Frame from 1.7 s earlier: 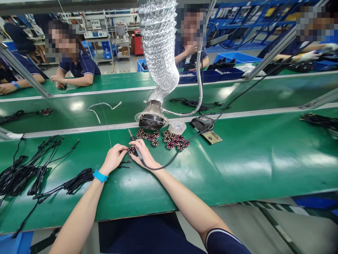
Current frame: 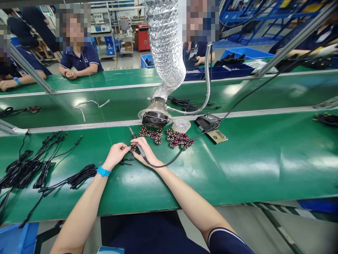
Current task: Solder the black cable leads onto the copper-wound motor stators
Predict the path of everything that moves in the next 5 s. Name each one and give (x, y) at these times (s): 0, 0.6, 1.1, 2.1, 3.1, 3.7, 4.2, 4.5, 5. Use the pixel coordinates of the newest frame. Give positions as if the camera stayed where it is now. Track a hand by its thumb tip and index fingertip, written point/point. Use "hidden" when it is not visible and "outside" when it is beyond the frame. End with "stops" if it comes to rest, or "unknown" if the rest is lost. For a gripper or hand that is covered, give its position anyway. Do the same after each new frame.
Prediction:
thin solder wire: (107, 127) (112, 121) (111, 125) (111, 125) (113, 123) (113, 124) (113, 122) (111, 124) (110, 125)
left hand: (131, 147)/(128, 151) (127, 147)/(129, 144) (131, 147)/(130, 149) (129, 149)/(130, 148) (127, 145)/(127, 146) (131, 147)/(129, 151) (130, 144)/(128, 148) (130, 142)/(129, 149) (134, 147)/(131, 149)

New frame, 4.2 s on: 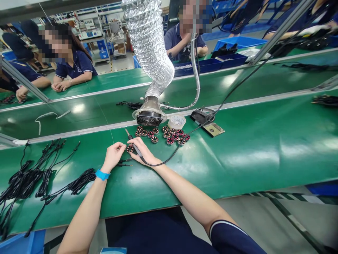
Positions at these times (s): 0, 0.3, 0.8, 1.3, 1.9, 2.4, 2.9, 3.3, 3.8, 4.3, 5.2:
soldering iron: (135, 147) (135, 146) (136, 146) (137, 148) (140, 153) (140, 151) (142, 151) (142, 151) (150, 146) (150, 144) (147, 154)
bundle of black cables: (133, 105) (133, 105) (133, 105) (133, 105) (133, 105) (133, 105) (133, 105) (133, 105) (133, 105) (87, 109) outside
thin solder wire: (108, 126) (106, 127) (105, 128) (101, 124) (105, 114) (108, 116) (110, 116) (109, 114) (116, 108) (115, 107) (109, 114)
left hand: (126, 146)/(125, 150) (127, 144)/(126, 151) (130, 148)/(128, 150) (121, 145)/(125, 146) (118, 151)/(122, 147) (43, 185)/(49, 183) (30, 187)/(38, 182) (48, 169)/(50, 172) (110, 126)/(111, 124) (118, 118)/(116, 115) outside
right hand: (131, 152)/(127, 143) (132, 153)/(127, 143) (132, 151)/(129, 142) (131, 150)/(128, 142) (133, 148)/(130, 147) (133, 148)/(132, 146) (134, 147)/(134, 146) (136, 147)/(133, 146) (144, 141)/(141, 141) (146, 142)/(143, 141) (137, 149)/(137, 148)

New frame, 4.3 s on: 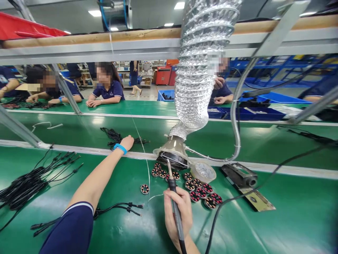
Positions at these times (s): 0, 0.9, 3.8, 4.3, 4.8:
soldering iron: (175, 202) (171, 218) hidden hidden hidden
bundle of black cables: (115, 137) (22, 160) (42, 204) stops
thin solder wire: (142, 141) (136, 149) hidden hidden hidden
left hand: (136, 145)/(134, 140) outside (62, 144)/(62, 145) (70, 147)/(71, 147) (72, 145)/(72, 146)
right hand: (169, 196)/(166, 194) (158, 204)/(158, 203) unknown

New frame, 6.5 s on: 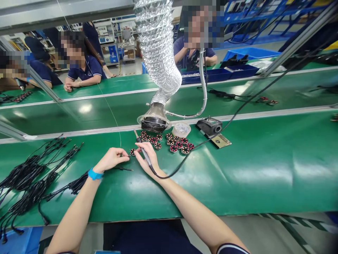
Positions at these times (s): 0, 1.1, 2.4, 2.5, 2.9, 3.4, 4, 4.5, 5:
left hand: (130, 159)/(129, 160) (131, 155)/(130, 158) (130, 151)/(129, 154) (129, 149)/(128, 152) stops

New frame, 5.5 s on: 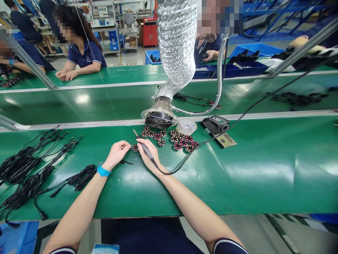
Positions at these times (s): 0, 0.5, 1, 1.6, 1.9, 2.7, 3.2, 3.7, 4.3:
soldering iron: (145, 148) (140, 149) (139, 148) (141, 147) (158, 150) (155, 153) (157, 153) stops
right hand: (139, 145)/(136, 141) (136, 148)/(131, 141) (136, 149)/(131, 143) (138, 147)/(133, 141) (148, 145)/(144, 147) (146, 149)/(142, 153) (148, 148)/(143, 152) stops

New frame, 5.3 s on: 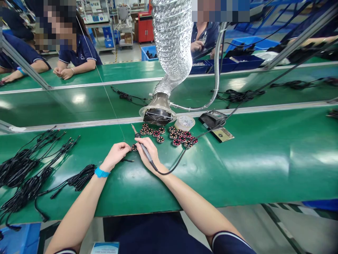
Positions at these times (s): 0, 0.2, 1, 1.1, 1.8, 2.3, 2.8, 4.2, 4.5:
soldering iron: (143, 146) (139, 147) (137, 149) (137, 149) (137, 148) (139, 148) (143, 148) (157, 152) (157, 152)
right hand: (138, 145)/(134, 140) (135, 147)/(130, 140) (135, 150)/(129, 142) (135, 150)/(129, 143) (135, 150)/(129, 143) (136, 150)/(131, 142) (137, 151)/(136, 140) (148, 147)/(143, 151) (148, 146)/(144, 150)

